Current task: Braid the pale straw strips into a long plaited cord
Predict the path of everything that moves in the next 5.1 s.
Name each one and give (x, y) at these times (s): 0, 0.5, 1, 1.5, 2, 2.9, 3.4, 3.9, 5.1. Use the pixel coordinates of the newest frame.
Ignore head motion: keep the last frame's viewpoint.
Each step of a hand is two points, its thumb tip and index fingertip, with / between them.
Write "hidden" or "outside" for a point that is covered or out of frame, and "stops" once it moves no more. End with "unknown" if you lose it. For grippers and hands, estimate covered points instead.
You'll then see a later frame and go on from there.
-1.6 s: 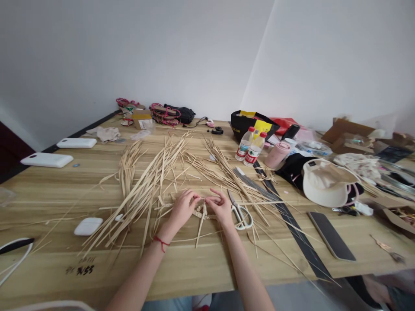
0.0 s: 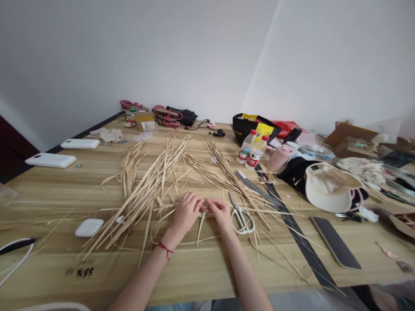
plaited straw cord with loose ends: (203, 208) (201, 210) (201, 210) (200, 210) (199, 207) (202, 202) stops
right hand: (208, 201)/(205, 201) (206, 206)/(202, 203) (206, 207)/(201, 203) (207, 207)/(202, 203) (202, 211)/(200, 201) (207, 205)/(205, 201) stops

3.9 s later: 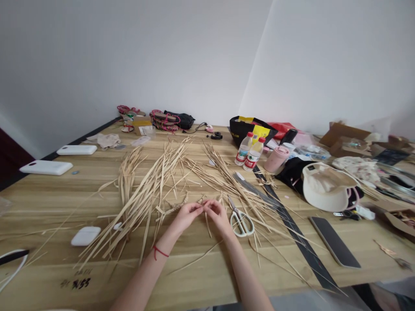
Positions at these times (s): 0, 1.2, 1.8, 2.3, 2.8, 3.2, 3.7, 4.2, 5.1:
right hand: (205, 208)/(206, 208) (207, 208)/(208, 198) (208, 206)/(208, 200) (208, 206)/(209, 202) stops

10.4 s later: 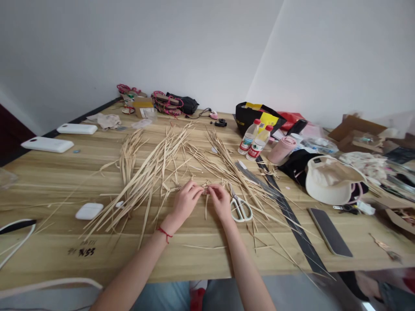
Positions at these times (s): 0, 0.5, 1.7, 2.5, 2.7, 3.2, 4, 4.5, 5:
right hand: (211, 190)/(209, 188) (213, 189)/(212, 185) (210, 191)/(212, 188) (210, 191)/(211, 191) (210, 191)/(211, 191) (211, 191)/(212, 191) (239, 183)/(238, 184) (211, 194)/(210, 193) (211, 194)/(208, 192)

